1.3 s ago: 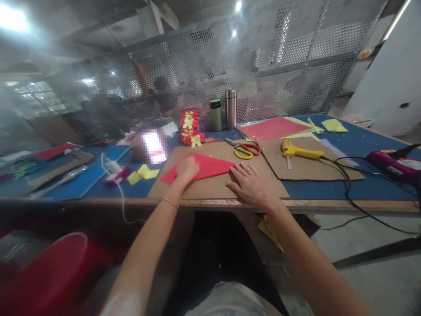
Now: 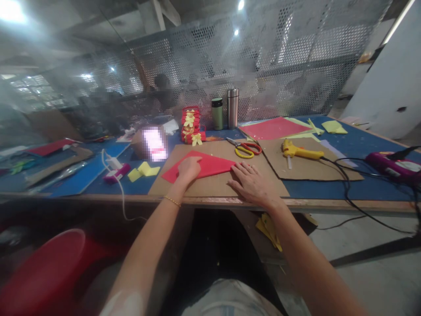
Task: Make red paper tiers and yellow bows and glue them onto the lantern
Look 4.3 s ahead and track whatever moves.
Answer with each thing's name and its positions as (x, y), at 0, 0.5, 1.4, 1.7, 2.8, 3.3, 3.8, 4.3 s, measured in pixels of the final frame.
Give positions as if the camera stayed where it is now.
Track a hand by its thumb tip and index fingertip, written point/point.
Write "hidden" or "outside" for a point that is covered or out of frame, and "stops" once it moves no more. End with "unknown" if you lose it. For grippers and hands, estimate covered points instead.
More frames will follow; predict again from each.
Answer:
red paper sheet: (205, 165) (205, 164) (206, 165) (206, 166) (213, 173) (229, 184) (232, 185) (232, 187)
left hand: (195, 164)/(202, 159) (196, 162)/(201, 159) (199, 163)/(203, 161) (198, 164)/(203, 161) (205, 170)/(211, 168) (219, 180)/(225, 176) stops
right hand: (229, 181)/(229, 170) (227, 180)/(229, 168) (235, 174)/(238, 173) (236, 175)/(238, 174) (249, 181)/(250, 185) (252, 183)/(254, 186) (225, 164)/(229, 167) (224, 167)/(236, 170)

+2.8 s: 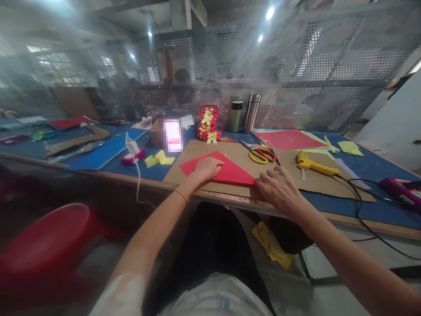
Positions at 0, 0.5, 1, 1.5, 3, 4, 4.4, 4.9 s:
red paper sheet: (225, 170) (240, 184) (242, 185) (242, 187) (248, 178) (253, 116) (228, 177) (230, 178)
left hand: (218, 167)/(224, 166) (232, 178)/(236, 175) (233, 178)/(236, 174) (233, 178)/(237, 175) (224, 176)/(218, 168) (205, 134)/(200, 133) (197, 166)/(200, 172) (190, 182)/(201, 179)
right hand: (260, 184)/(261, 188) (265, 186)/(265, 189) (237, 165)/(241, 168) (237, 167)/(249, 171) (270, 177)/(274, 183) (284, 125)/(289, 132) (249, 178)/(247, 184) (251, 191)/(250, 193)

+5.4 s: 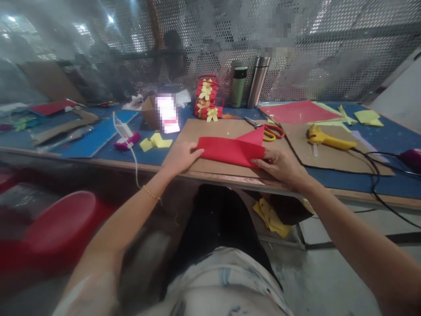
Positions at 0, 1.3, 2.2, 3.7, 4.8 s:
right hand: (251, 160)/(264, 171) (251, 158)/(261, 162) stops

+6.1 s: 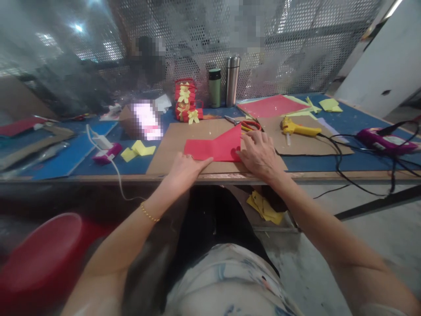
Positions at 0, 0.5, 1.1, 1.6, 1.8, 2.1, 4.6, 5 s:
left hand: (194, 167)/(211, 158) (195, 167)/(211, 159) (195, 166)/(210, 158) (192, 167)/(206, 157) (185, 167)/(195, 157) (176, 167)/(184, 159) (176, 155)/(179, 156) (210, 161)/(208, 160)
right hand: (237, 151)/(237, 143) (229, 166)/(229, 173) (236, 158)/(230, 162) (213, 169)/(216, 167) (214, 170)/(216, 168) (214, 170)/(217, 168) (215, 170)/(218, 168) (217, 163)/(219, 166)

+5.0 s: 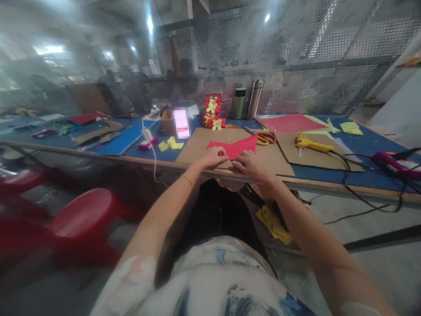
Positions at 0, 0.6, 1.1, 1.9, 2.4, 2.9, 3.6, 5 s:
red and yellow scissors: (264, 137) (264, 137) (264, 137) (264, 137) (264, 137) (264, 137) (254, 132) (244, 133)
left hand: (226, 160)/(225, 159) (229, 161)/(225, 159) (228, 160)/(224, 160) (232, 160)/(224, 157) (220, 159)/(218, 157) (205, 145)/(205, 146) (235, 159)/(235, 153) (234, 159)/(234, 152)
right hand: (232, 162)/(234, 165) (233, 161)/(237, 163) (245, 163)/(250, 167) (243, 158)/(240, 163) (242, 158)/(241, 163) (241, 159)/(240, 163) (252, 140)/(253, 137) (264, 133)/(265, 136)

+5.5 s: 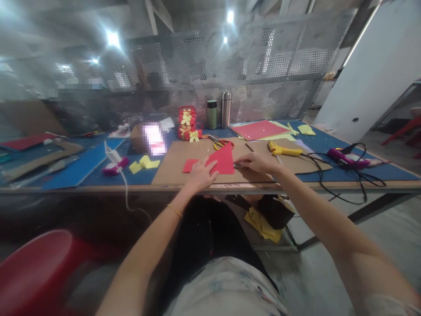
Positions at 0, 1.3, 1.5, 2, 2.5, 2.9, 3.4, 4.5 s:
small craft knife: (237, 164) (242, 181) (238, 181) stops
left hand: (217, 172)/(214, 162) (218, 169)/(225, 168) stops
right hand: (240, 164)/(232, 165) (248, 183)/(242, 185) (242, 182)/(236, 182) (243, 184)/(237, 184) (244, 185)/(237, 185) (245, 185)/(238, 185) (243, 186)/(236, 185) (241, 185)/(235, 186)

